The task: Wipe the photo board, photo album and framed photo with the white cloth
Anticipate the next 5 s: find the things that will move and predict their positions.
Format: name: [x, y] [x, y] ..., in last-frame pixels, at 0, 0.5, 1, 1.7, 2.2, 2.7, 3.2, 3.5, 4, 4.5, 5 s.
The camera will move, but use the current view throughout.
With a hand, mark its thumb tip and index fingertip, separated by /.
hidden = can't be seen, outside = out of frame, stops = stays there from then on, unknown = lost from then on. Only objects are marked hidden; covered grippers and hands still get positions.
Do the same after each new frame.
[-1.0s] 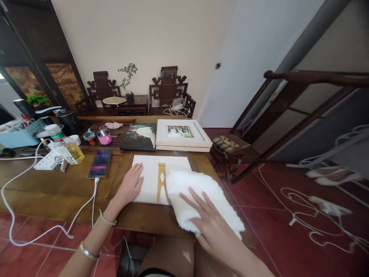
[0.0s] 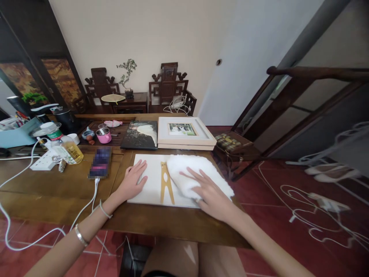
fluffy white cloth: [195, 176] [202, 198] [191, 166] [185, 167] [180, 192] [174, 192] [166, 170] [168, 197] [160, 157] [182, 159] [203, 193]
right hand: [202, 198]/[189, 198] [209, 229]/[197, 229] [187, 180]/[177, 176] [179, 179]/[168, 173] [175, 217]/[159, 210] [160, 212]/[156, 210] [155, 188]/[150, 184] [165, 227]/[153, 222] [150, 163]/[145, 166] [172, 159]/[168, 163] [208, 219]/[190, 213]

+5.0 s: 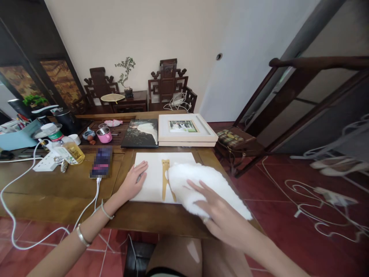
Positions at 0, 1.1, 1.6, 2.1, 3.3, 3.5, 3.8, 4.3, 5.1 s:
fluffy white cloth: [205, 190] [204, 181] [199, 173] [197, 166] [202, 184] [205, 191] [195, 160] [209, 202] [191, 187]
right hand: [210, 215]/[192, 210] [209, 205]/[194, 203] [200, 196]/[188, 194] [198, 184]/[186, 182] [207, 211]/[192, 210] [214, 221]/[197, 220] [194, 176]/[182, 173] [214, 235]/[198, 234] [189, 214]/[175, 212]

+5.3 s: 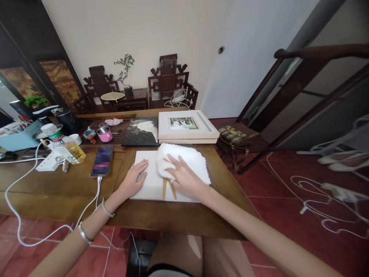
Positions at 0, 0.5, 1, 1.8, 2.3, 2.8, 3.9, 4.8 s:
fluffy white cloth: [183, 163] [181, 191] [176, 186] [175, 195] [168, 165] [182, 170] [214, 153] [213, 196]
right hand: [176, 180]/[164, 175] [180, 217]/[169, 216] [164, 212]/[158, 206] [161, 221]/[155, 216] [160, 181]/[154, 177] [177, 186]/[165, 180] [232, 174]/[223, 182] [224, 224]/[206, 228]

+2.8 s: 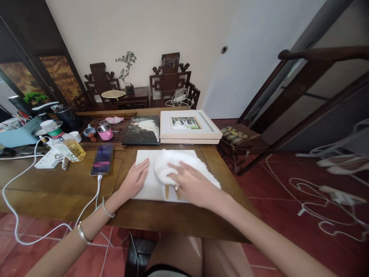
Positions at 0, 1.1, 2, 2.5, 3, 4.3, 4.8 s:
fluffy white cloth: [184, 170] [218, 154] [216, 198] [202, 166] [201, 170] [191, 189] [179, 161]
right hand: [179, 186]/[166, 180] [236, 175]/[227, 184] [227, 226]/[208, 229] [210, 186]/[190, 184] [210, 190]/[187, 187] [189, 214]/[175, 213] [176, 174]/[164, 172]

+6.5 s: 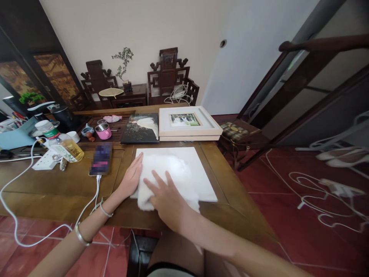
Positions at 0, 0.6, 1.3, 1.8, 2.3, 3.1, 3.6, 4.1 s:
fluffy white cloth: [167, 182] [165, 155] [203, 162] [202, 167] [215, 192] [205, 177] [198, 163] [212, 189]
left hand: [142, 164]/[146, 155] [147, 169]/[152, 163] [147, 172]/[152, 162] stops
right hand: [155, 205]/[150, 204] [166, 165]/[155, 168] [209, 181]/[190, 178] [207, 188]/[191, 188] [227, 217]/[206, 221] [212, 202]/[197, 203] [203, 181]/[189, 181] [221, 214]/[205, 219]

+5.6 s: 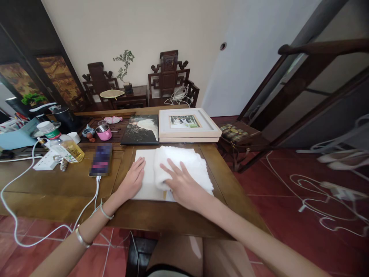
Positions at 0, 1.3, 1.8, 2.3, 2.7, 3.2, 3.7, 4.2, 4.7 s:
fluffy white cloth: [182, 170] [174, 167] [169, 195] [164, 153] [173, 150] [212, 195] [196, 153] [216, 200] [195, 153]
right hand: [177, 188]/[165, 186] [169, 185]/[158, 182] [168, 221]/[160, 223] [157, 163]/[148, 164] [167, 156]/[157, 156] [222, 223]/[205, 227] [197, 166]/[183, 164] [223, 232]/[206, 234] [197, 164]/[182, 164]

